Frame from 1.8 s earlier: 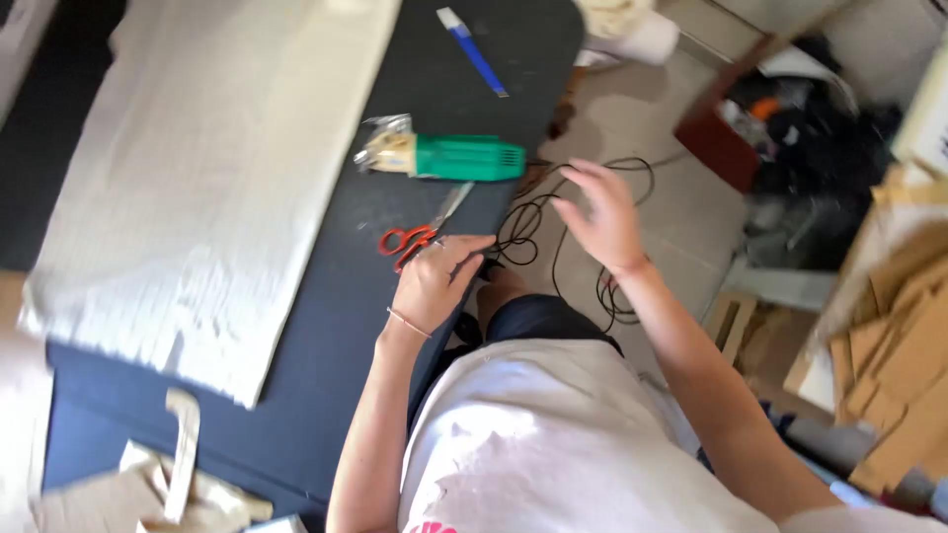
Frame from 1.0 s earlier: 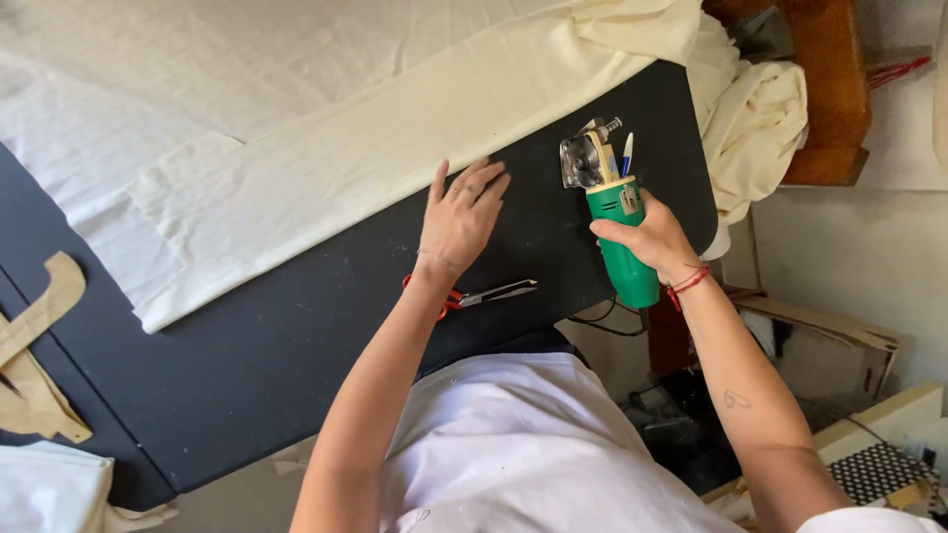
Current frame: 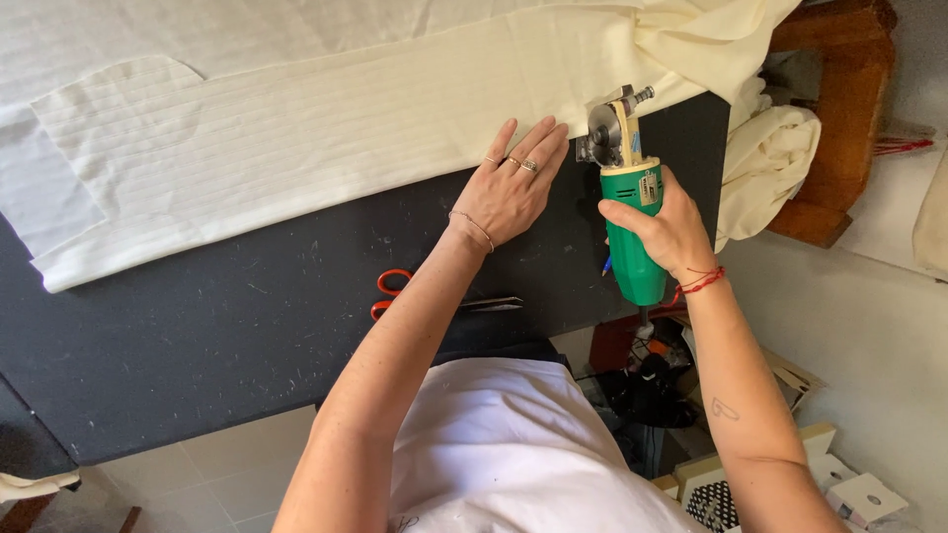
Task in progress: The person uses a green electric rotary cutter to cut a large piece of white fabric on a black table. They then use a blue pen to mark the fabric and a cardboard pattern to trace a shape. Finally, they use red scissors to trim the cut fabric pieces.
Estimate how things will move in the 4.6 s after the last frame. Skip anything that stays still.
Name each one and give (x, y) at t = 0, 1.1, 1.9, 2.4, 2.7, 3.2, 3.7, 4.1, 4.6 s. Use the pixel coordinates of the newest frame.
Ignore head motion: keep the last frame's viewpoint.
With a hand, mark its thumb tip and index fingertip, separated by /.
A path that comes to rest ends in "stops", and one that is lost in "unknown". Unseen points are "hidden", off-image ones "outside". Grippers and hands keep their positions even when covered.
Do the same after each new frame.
green electric rotary cutter: (630, 195) (640, 98) (659, 20) (598, 15) (538, 19) (416, 43) (287, 78) (176, 118) (254, 168)
black power cord: hidden (657, 307) (704, 230) (671, 215) (651, 199) (584, 176) (518, 189) (456, 206) outside
left hand: (546, 177)/(572, 139) (611, 383)/(643, 362) (637, 387)/(643, 356) (632, 363)/(652, 323) (617, 352)/(629, 319) (591, 354)/(599, 323) (575, 352)/(578, 327) (546, 360)/(551, 330) (114, 304)/(116, 292)
right hand: (593, 203)/(630, 184) (629, 121)/(640, 85) (684, 70)/(674, 13) (634, 60)/(604, 4) (579, 62)/(554, 3) (475, 78)/(443, 7) (362, 103)/(325, 27) (272, 130)/(250, 74) (346, 183)/(323, 115)

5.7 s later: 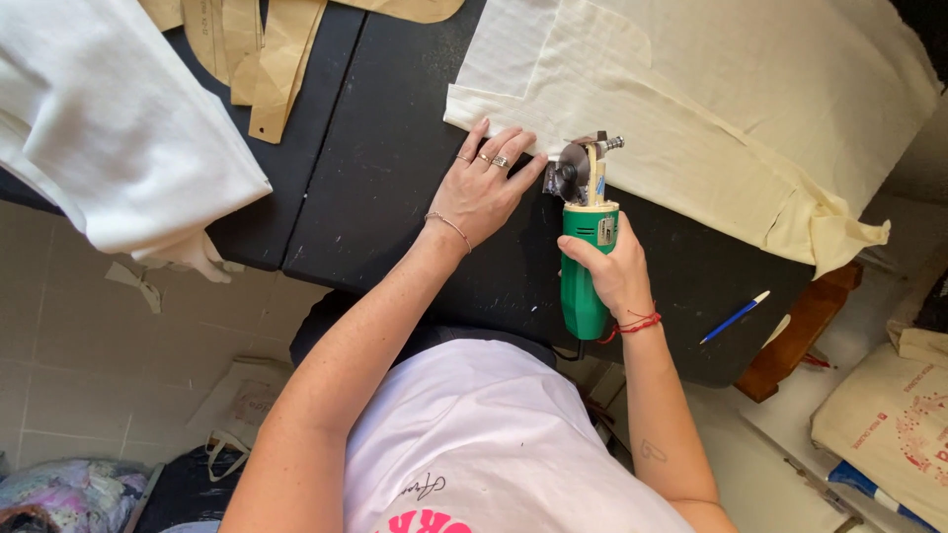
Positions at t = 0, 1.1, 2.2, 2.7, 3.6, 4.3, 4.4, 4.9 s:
green electric rotary cutter: (588, 232) (611, 158) (533, 155) (569, 107) (770, 116) (743, 55) (738, 59) (721, 50)
left hand: (525, 170)/(541, 158) (526, 172)/(538, 163) (481, 106)/(493, 90) (479, 101)/(493, 90) (639, 221)/(655, 193) (636, 217)/(655, 196) (635, 220)/(654, 197) (628, 227)/(651, 196)
right hand: (560, 240)/(589, 231) (588, 195)/(609, 150) (517, 114)/(545, 150) (536, 56)/(556, 100) (773, 158)/(761, 102) (767, 89)/(731, 46) (763, 93)/(725, 51) (747, 83)/(715, 44)

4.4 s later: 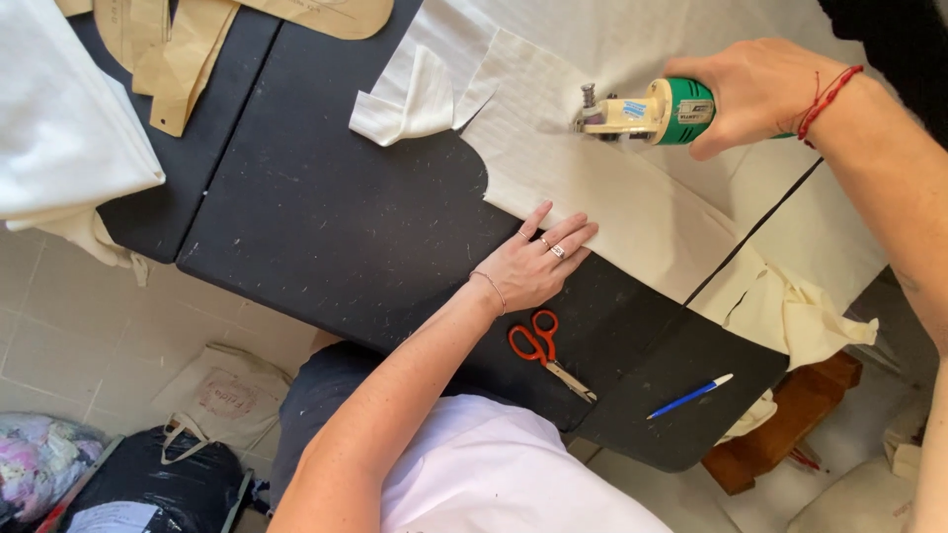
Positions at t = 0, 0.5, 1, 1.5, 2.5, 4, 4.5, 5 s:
green electric rotary cutter: (681, 113) (663, 101) (652, 111) (639, 131) (573, 115) (743, 343) (738, 326) (713, 309)
left hand: (567, 268)/(589, 247) (563, 275)/(587, 246) (563, 277)/(587, 245) (565, 275)/(586, 245) (565, 275)/(587, 249) (627, 348)/(651, 334) (625, 344)/(656, 324) (628, 343)/(657, 323)
right hand: (703, 152)/(671, 103) (686, 139)/(660, 94) (670, 148)/(643, 104) (644, 174)/(637, 125) (571, 161)/(577, 110) (729, 375)/(741, 331) (732, 362)/(733, 314) (711, 343)/(710, 293)

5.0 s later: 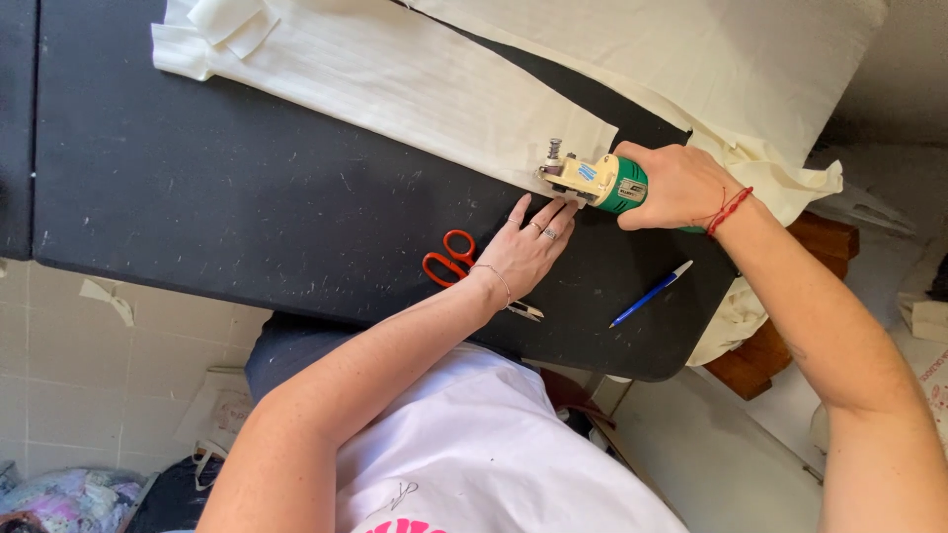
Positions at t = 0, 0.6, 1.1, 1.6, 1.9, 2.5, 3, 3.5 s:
green electric rotary cutter: (622, 185) (577, 167) (565, 181) (661, 360) (613, 324) (609, 286) stops
tapered white fabric piece: (437, 92) (420, 87) (422, 90) (422, 90) (422, 90) (422, 90) (341, 98) outside
small white fabric scrap: hidden hidden hidden (576, 199) (572, 194) outside hidden hidden
left hand: (550, 249)/(574, 219) (552, 246)/(571, 220) (552, 245)/(571, 219) (544, 234)/(563, 216) (539, 219)/(554, 196) outside outside/(44, 315) outside
right hand: (625, 222)/(618, 169) (582, 207)/(568, 148) (578, 219)/(548, 164) (633, 367)/(657, 347) (579, 323)/(632, 324) (496, 229)/(509, 215) (284, 113)/(276, 107) outside

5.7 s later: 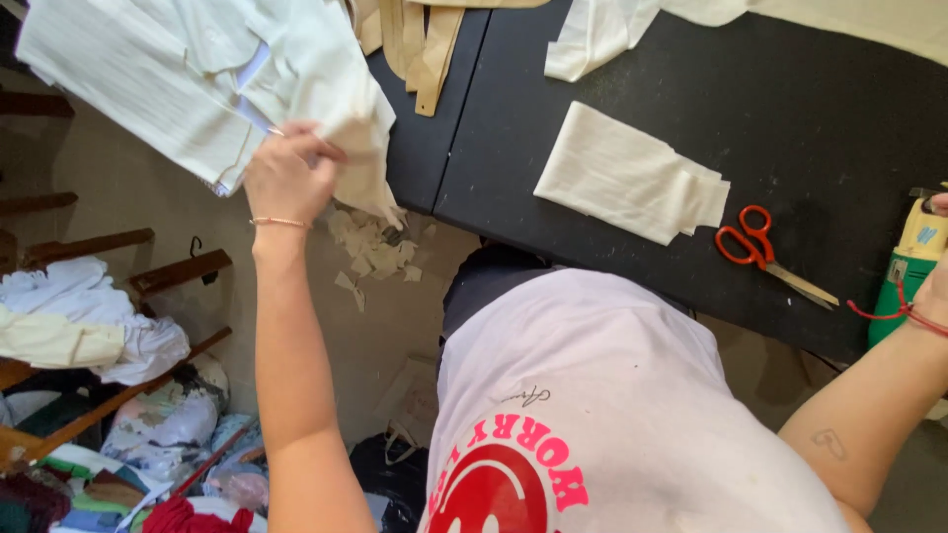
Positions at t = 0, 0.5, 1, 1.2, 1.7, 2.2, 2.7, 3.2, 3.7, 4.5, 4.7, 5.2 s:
blue pen with white cap: hidden outside (683, 252) (757, 279) (809, 269) (793, 258) (795, 260) (811, 261) (679, 283) (676, 206) (673, 186) (567, 267)
tapered white fabric piece: (628, 175) (628, 175) (628, 175) (628, 175) (628, 175) (628, 175) (628, 175) (628, 175) (628, 175) (613, 167) (611, 167) (440, 267)
roll of masking tape: hidden hidden (639, 192) (651, 234) (645, 273) (641, 268) (643, 268) (646, 264) (608, 217) (482, 84) (497, 103) (497, 103)
left hand: (320, 155)/(343, 158) (353, 18)/(338, 6) (638, 184)/(624, 189) (648, 237)/(649, 233) (641, 257)/(625, 273) (636, 255)/(622, 275) (636, 254)/(622, 274) (636, 248)/(623, 267) (618, 214)/(615, 214) (520, 122)/(530, 81) (558, 147)/(536, 120) (467, 260)/(456, 250)

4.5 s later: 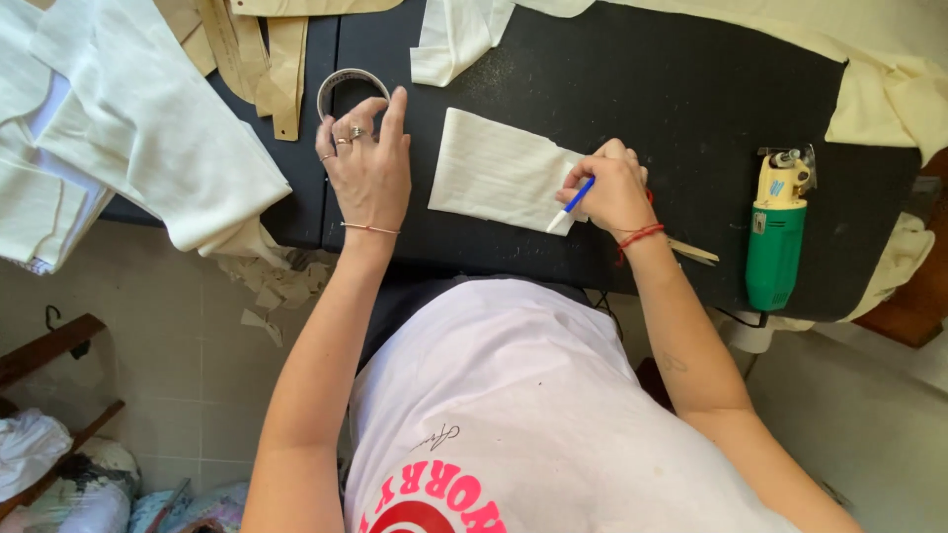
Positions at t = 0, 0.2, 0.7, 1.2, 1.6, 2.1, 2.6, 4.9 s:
blue pen with white cap: (573, 201) (567, 182) (471, 305) outside outside outside outside (502, 138)
tapered white fabric piece: (507, 172) (505, 173) (340, 324) outside outside outside outside hidden
left hand: (402, 139)/(402, 97) (449, 159)/(419, 134) (371, 303)/(358, 292) outside outside outside outside (502, 138)/(516, 120)
right hand: (562, 198)/(572, 191) (560, 188)/(584, 165) (386, 286)/(374, 279) outside outside outside outside unknown

